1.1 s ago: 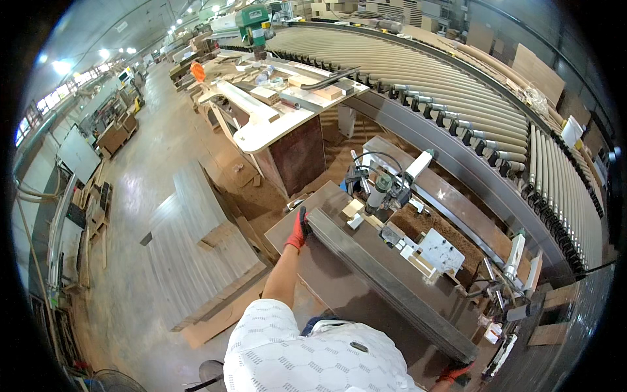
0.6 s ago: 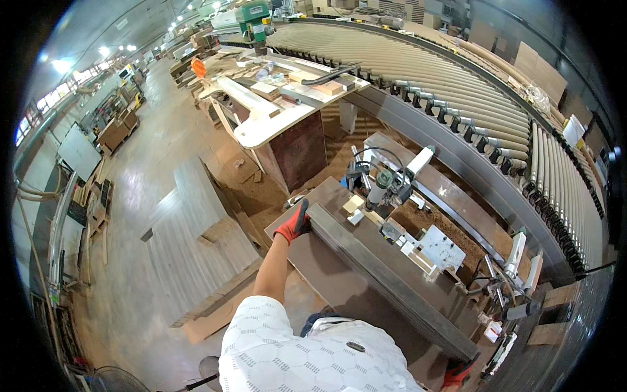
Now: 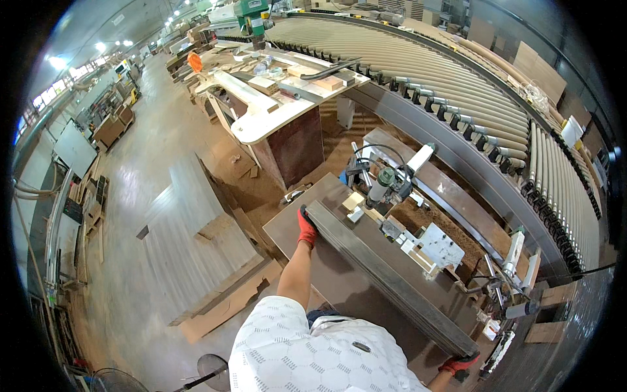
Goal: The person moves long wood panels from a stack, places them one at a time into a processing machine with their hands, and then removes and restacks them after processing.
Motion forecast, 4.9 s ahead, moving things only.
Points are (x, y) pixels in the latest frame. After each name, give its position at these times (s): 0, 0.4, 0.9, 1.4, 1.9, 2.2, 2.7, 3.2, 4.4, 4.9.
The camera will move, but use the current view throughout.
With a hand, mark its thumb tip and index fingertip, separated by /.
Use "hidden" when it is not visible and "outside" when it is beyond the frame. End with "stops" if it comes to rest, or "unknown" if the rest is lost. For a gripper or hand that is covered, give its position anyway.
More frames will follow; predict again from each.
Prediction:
left hand: (303, 206)/(314, 204) (308, 198)/(321, 199) (301, 200)/(318, 202) (306, 207)/(317, 204) (305, 201)/(320, 202) (312, 198)/(314, 212) (316, 202)/(322, 204) (317, 201)/(325, 202) (314, 201)/(321, 204) (316, 209)/(323, 206)
right hand: (477, 360)/(476, 350) (478, 354)/(477, 345) (479, 358)/(476, 346) (472, 364)/(472, 351) (476, 360)/(474, 350) (475, 356)/(470, 346) (465, 355)/(469, 345) (483, 352)/(471, 343) (479, 355)/(473, 346) (482, 350)/(468, 342)

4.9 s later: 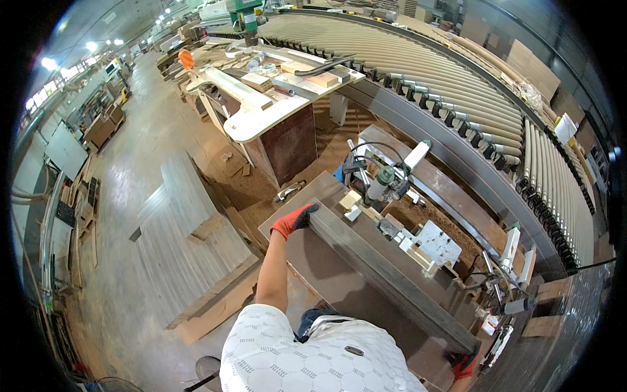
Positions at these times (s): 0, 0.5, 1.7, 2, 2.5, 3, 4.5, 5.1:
bundle of long grey wood panels: (389, 275) (368, 272) (352, 276) (352, 272) (345, 267) (312, 266) (308, 273) (231, 283)
left hand: (311, 208)/(319, 205) (301, 189)/(308, 190) (331, 232)/(316, 229) (343, 251)/(327, 247) (327, 238)/(313, 237) (330, 239)/(294, 228) (275, 231)/(292, 225) (198, 253)/(213, 239)
right hand: (481, 346)/(467, 338) (460, 354)/(449, 347) (414, 366)/(403, 359) (412, 361)/(399, 351) (385, 369)/(389, 358) (319, 364)/(335, 339) (357, 378)/(396, 360) outside/(354, 367)

